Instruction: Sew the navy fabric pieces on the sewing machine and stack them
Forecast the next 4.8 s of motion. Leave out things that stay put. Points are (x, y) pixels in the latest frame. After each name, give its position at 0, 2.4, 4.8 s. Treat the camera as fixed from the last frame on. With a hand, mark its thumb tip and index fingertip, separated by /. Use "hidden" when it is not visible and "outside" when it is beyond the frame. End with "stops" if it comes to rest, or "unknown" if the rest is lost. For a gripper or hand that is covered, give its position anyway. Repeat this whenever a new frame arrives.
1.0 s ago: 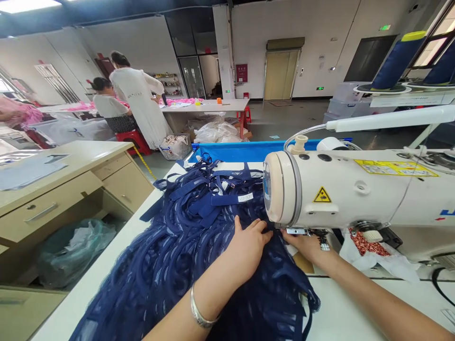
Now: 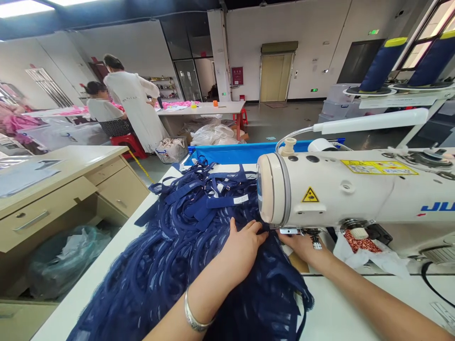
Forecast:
navy fabric piece with straps: (276, 270) (268, 270) (262, 276)
left hand: (252, 245)/(273, 237) (254, 231)/(264, 231) (273, 243)/(277, 241)
right hand: (280, 229)/(275, 236) (281, 237)/(274, 240) (281, 246)/(281, 249)

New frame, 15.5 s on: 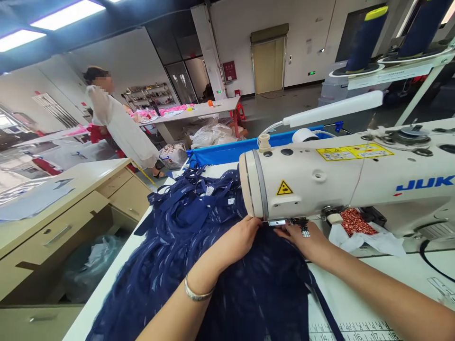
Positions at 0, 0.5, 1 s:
left hand: (257, 229)/(264, 229) (244, 237)/(257, 232) (264, 236)/(264, 230)

